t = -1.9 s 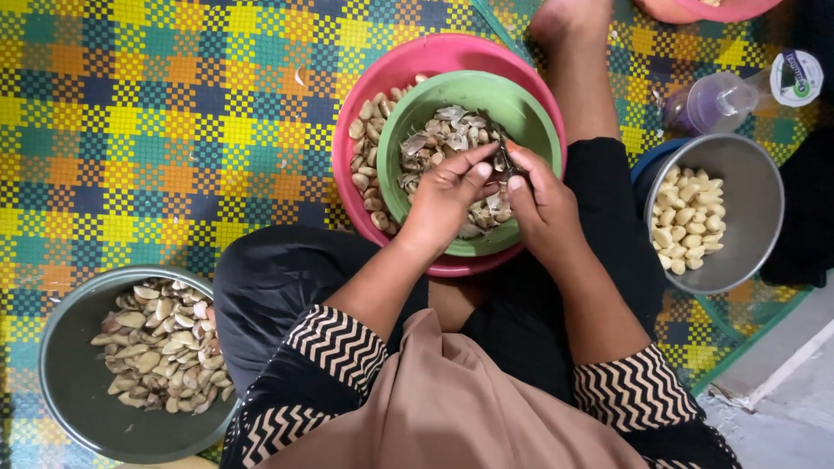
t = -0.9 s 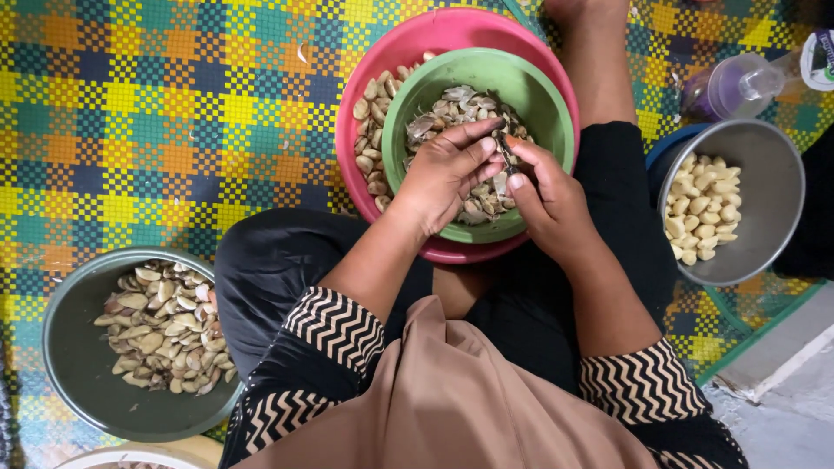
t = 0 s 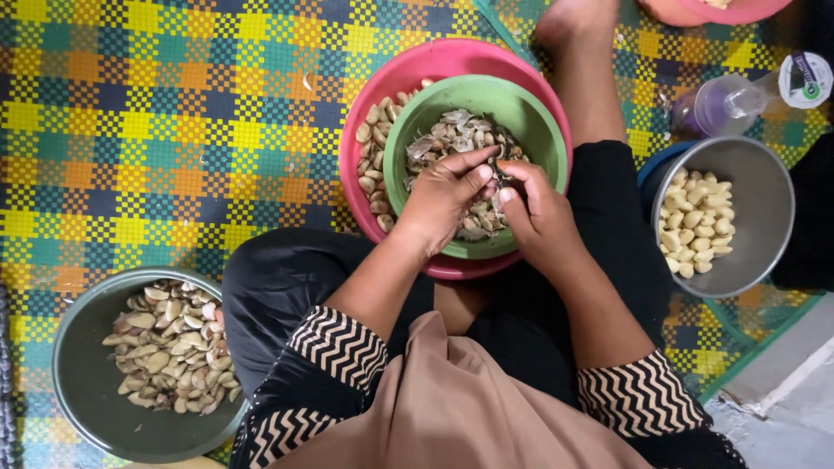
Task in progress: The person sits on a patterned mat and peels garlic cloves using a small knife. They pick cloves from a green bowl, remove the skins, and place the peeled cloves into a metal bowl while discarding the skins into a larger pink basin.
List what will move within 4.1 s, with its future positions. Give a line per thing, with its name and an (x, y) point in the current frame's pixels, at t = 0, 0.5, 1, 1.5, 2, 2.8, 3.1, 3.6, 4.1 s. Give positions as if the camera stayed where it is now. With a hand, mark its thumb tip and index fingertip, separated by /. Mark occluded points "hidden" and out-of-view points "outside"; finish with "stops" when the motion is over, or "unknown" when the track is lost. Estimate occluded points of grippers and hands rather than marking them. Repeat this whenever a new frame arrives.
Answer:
small knife with black and red handle: (507, 184) (513, 175) (508, 178) (510, 183) (505, 179) (507, 179) (515, 188) (514, 188) (551, 173)
left hand: (491, 170)/(494, 149) (493, 168)/(493, 146) (493, 168)/(493, 148) (482, 164)/(487, 145) (483, 166)/(488, 149) (334, 162)/(351, 131) (370, 145)/(377, 135) (461, 186)/(469, 154) (448, 186)/(450, 182)
right hand: (507, 187)/(502, 159) (520, 177)/(508, 158) (508, 190)/(513, 157) (507, 193)/(505, 155) (503, 190)/(501, 156) (507, 187)/(497, 157) (504, 190)/(515, 143) (498, 196)/(525, 138) (527, 174)/(525, 164)

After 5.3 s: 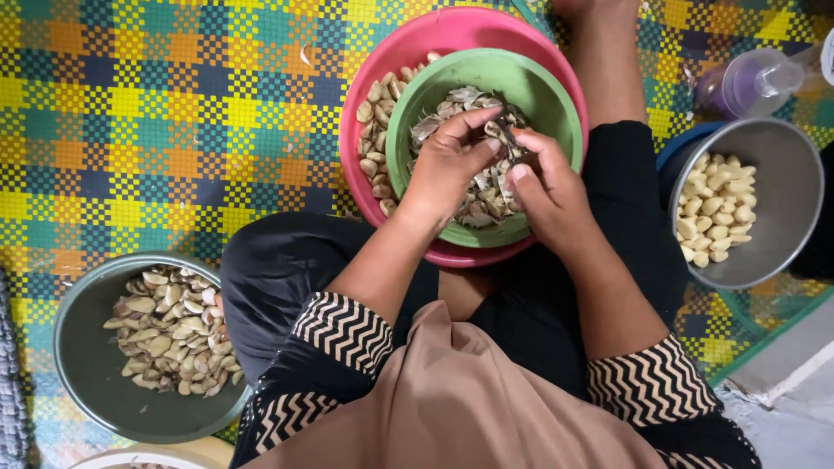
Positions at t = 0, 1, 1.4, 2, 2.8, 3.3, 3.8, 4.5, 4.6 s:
small knife with black and red handle: (517, 155) (531, 156) (527, 160) (533, 160) (537, 153) (543, 152) (531, 158) stops
garlic clove: (493, 130) (509, 146) (507, 141) (510, 138) (504, 138) (500, 146) (503, 134) (512, 143) (511, 141)
left hand: (499, 140)/(496, 107) (505, 151)/(509, 130) stops
right hand: (521, 168)/(515, 133) (527, 162)/(524, 129) (523, 164)/(525, 122) (536, 159)/(524, 128) (543, 151)/(533, 119) (547, 157)/(543, 124) (536, 166)/(533, 135) (541, 156)/(532, 135) (542, 156)/(534, 133)

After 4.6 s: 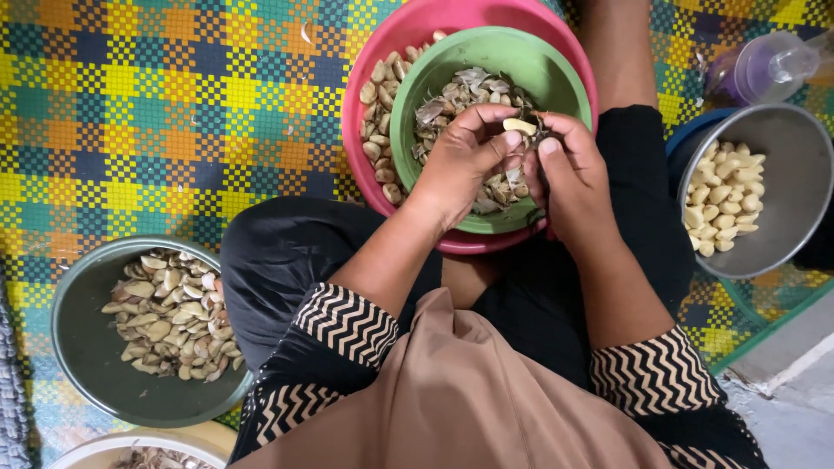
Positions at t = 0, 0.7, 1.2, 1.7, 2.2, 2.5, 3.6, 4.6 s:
small knife with black and red handle: (541, 143) (532, 142) (535, 146) (537, 153) (539, 156) (554, 155) (621, 138) (592, 150)
garlic clove: (519, 126) (508, 120) (514, 125) (518, 127) (370, 89) hidden hidden hidden
left hand: (517, 133)/(514, 111) (505, 128)/(501, 93) (514, 137)/(504, 96) (512, 138)/(506, 95) (364, 92)/(366, 86) (366, 85)/(356, 63) (471, 182)/(481, 174) (501, 126)/(509, 99)
right hand: (551, 142)/(543, 119) (531, 160)/(536, 121) (536, 154)/(536, 117) (540, 145)/(527, 116) (536, 141)/(531, 103) (556, 131)/(553, 96) (641, 104)/(632, 84) (602, 116)/(588, 103)

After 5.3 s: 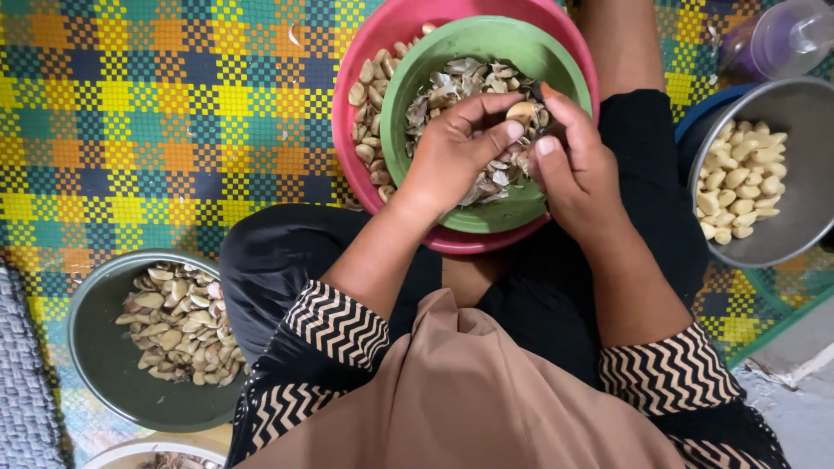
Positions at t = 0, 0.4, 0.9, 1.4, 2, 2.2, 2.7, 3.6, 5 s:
small knife with black and red handle: (547, 128) (547, 132) (540, 136) (532, 134) (522, 131) (520, 129) (527, 119) (514, 134) (549, 92)
garlic clove: (523, 112) (524, 113) (520, 128) (510, 126) (501, 120) (500, 121) (505, 127) (494, 116) (500, 134)
left hand: (518, 130)/(521, 98) (518, 128)/(525, 106) (515, 138)/(523, 125) (506, 135)/(513, 127) (497, 130)/(497, 106) (495, 132)/(496, 106) (505, 138)/(502, 113) (485, 122)/(496, 96) (492, 132)/(503, 106)
right hand: (546, 142)/(549, 94) (548, 142)/(552, 86) (541, 143)/(536, 107) (526, 127)/(520, 114) (520, 140)/(521, 94) (522, 138)/(518, 101) (524, 125)/(518, 114) (514, 139)/(510, 104) (565, 98)/(553, 73)

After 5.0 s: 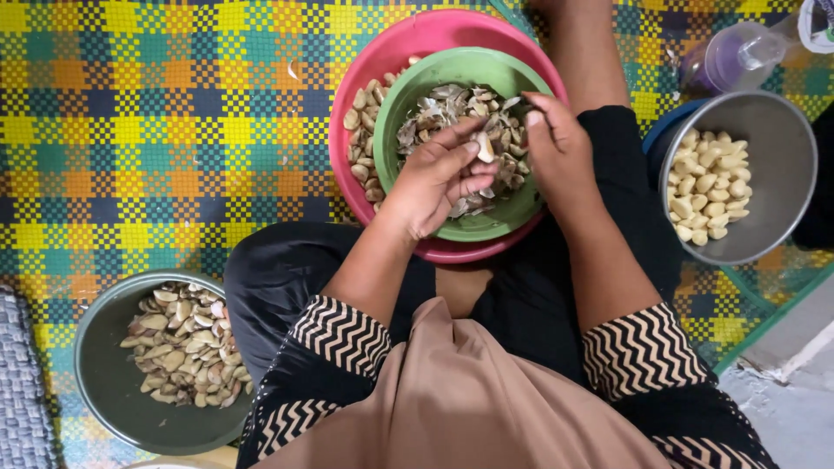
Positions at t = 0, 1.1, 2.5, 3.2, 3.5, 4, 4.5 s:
small knife with black and red handle: (525, 109) (491, 156) (509, 134) (512, 148) (508, 146) (524, 139) (495, 151)
garlic clove: (483, 147) (471, 125) (483, 137) (490, 137) (490, 136) (476, 130) (473, 125)
left hand: (476, 145)/(484, 123) (463, 127)/(467, 103) (477, 142)/(480, 118) (479, 138)/(484, 118) (488, 148)/(486, 120) (471, 136)/(474, 110) (468, 132)/(468, 114)
right hand: (539, 114)/(527, 93) (493, 165)/(492, 125) (516, 137)/(506, 118) (519, 153)/(507, 123) (512, 152)/(501, 121) (528, 147)/(526, 108) (495, 162)/(494, 124)

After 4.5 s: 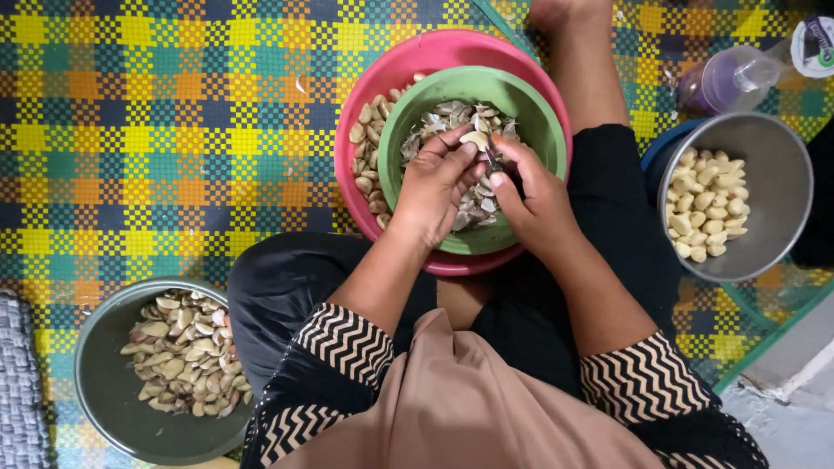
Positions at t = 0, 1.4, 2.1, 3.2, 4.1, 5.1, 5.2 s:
small knife with black and red handle: (495, 165) (512, 162) (505, 165) (509, 168) (505, 166) (520, 160) (514, 169)
garlic clove: (474, 139) (484, 148) (486, 150) (479, 141) (487, 149) stops
left hand: (469, 147)/(469, 129) (477, 151)/(480, 124) (478, 152)/(484, 123) (471, 148)/(473, 126) (481, 151)/(483, 127) (489, 161)/(485, 122) (494, 165)/(490, 127)
right hand: (496, 176)/(494, 140) (520, 167)/(509, 139) (513, 172)/(501, 147) (512, 177)/(507, 138) (515, 178)/(504, 148) (525, 170)/(517, 138) (515, 178)/(510, 142)

